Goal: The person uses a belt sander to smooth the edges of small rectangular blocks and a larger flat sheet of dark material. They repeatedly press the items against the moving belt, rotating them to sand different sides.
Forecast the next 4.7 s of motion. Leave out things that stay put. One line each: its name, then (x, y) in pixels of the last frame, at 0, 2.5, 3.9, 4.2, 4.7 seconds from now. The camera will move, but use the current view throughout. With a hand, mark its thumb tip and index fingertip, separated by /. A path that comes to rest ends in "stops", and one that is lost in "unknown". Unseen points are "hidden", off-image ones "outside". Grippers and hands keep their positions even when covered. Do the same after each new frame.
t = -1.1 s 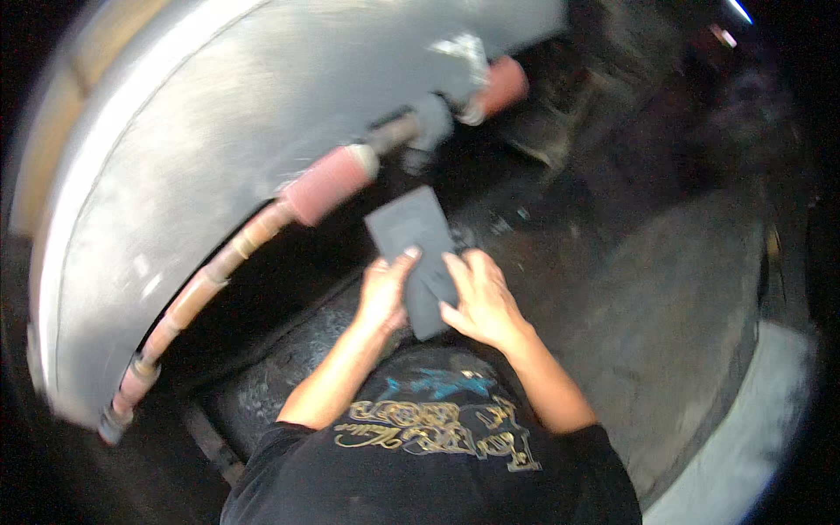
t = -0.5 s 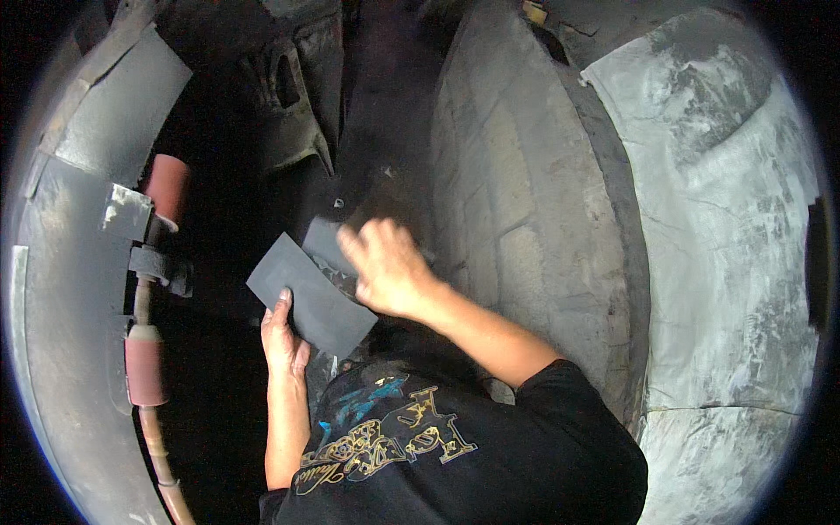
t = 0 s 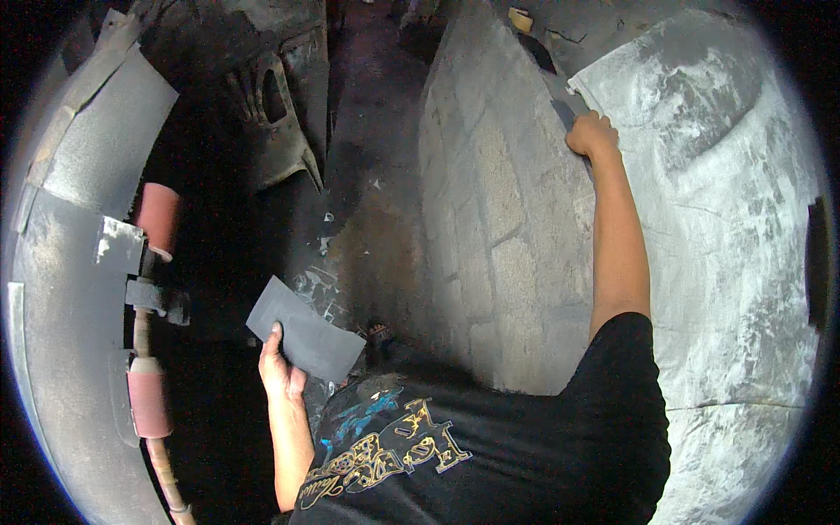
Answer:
gray rectangular backing sheet: (304, 331) (209, 346) (212, 344) (234, 330) (266, 340)
dark gray flat sole piece: hidden (204, 332) (207, 325) (225, 317) (256, 329)
left hand: (276, 325)/(282, 316) (154, 391)/(146, 346) (161, 383)/(152, 337) (176, 377)/(168, 334) (219, 361)/(220, 324)
right hand: (575, 136)/(581, 120) (206, 328)/(211, 335) (212, 324)/(216, 336) (248, 313)/(251, 326) (304, 331)/(254, 283)

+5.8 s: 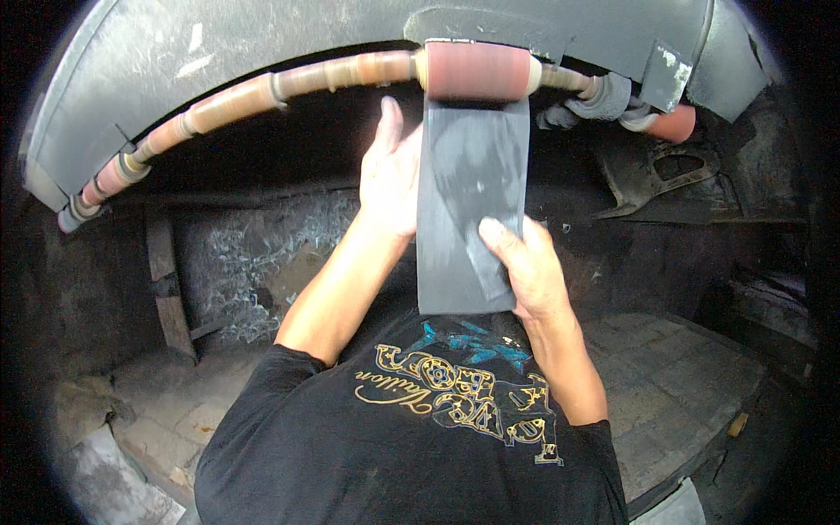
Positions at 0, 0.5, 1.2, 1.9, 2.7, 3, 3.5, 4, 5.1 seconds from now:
gray rectangular backing sheet: (469, 207) (476, 178) (463, 179) (456, 203) (458, 202) (451, 172) (463, 192) (452, 129) (464, 206)
dark gray flat sole piece: (478, 197) (487, 168) (478, 168) (465, 188) (460, 193) (461, 162) (475, 180) (470, 126) (476, 207)
left hand: (376, 113)/(461, 109) (393, 71)/(464, 55) (381, 95)/(436, 95) (404, 126)/(439, 115) (433, 159)/(461, 162) (395, 100)/(430, 101) (388, 126)/(383, 77) (390, 58)/(430, 49) (453, 161)/(475, 151)
right hand: (485, 231)/(471, 221) (494, 175)/(478, 167) (485, 180)/(466, 171) (474, 215)/(465, 202) (472, 224)/(462, 218) (473, 166)/(461, 170) (490, 205)/(473, 197) (488, 113)/(471, 117) (477, 236)/(519, 191)

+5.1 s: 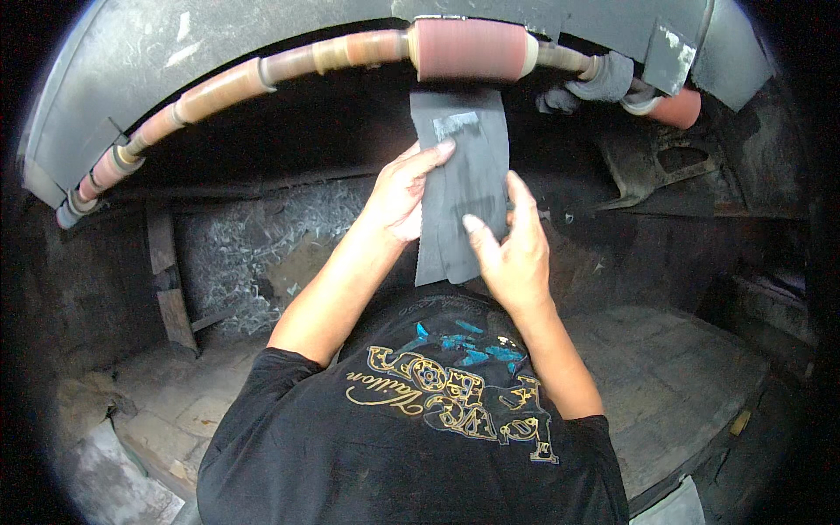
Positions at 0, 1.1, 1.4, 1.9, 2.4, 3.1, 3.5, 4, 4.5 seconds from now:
gray rectangular backing sheet: (455, 190) (452, 201) (445, 130) (463, 201) (453, 143) (456, 200) (437, 130) (455, 199) (452, 179)
dark gray flat sole piece: (469, 192) (463, 197) (462, 132) (476, 196) (465, 143) (462, 202) (455, 129) (465, 199) (465, 179)
left hand: (443, 144)/(468, 134) (362, 95)/(454, 89) (442, 75)/(431, 64) (360, 99)/(458, 87) (360, 64)/(440, 52) (435, 149)/(455, 132) (410, 103)/(394, 90) (366, 108)/(452, 105) (368, 85)/(450, 82)
right hand: (470, 222)/(514, 175) (477, 213)/(466, 196) (479, 105)/(458, 94) (490, 205)/(470, 184) (476, 132)/(460, 117) (478, 219)/(466, 202) (459, 112)/(448, 104) (475, 217)/(467, 199) (476, 180)/(464, 163)

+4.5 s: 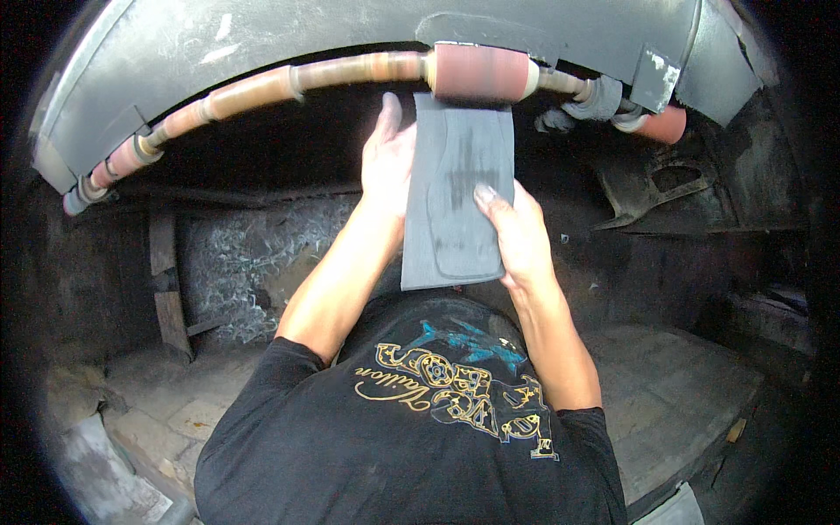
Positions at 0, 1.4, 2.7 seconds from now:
gray rectangular backing sheet: (457, 192) (464, 170) (443, 150)
dark gray flat sole piece: (469, 192) (475, 169) (462, 157)
left hand: (383, 101)/(458, 103) (385, 89)/(457, 84) (440, 100)/(428, 85)
right hand: (480, 192)/(468, 177) (486, 165)/(469, 150) (471, 131)/(460, 128)

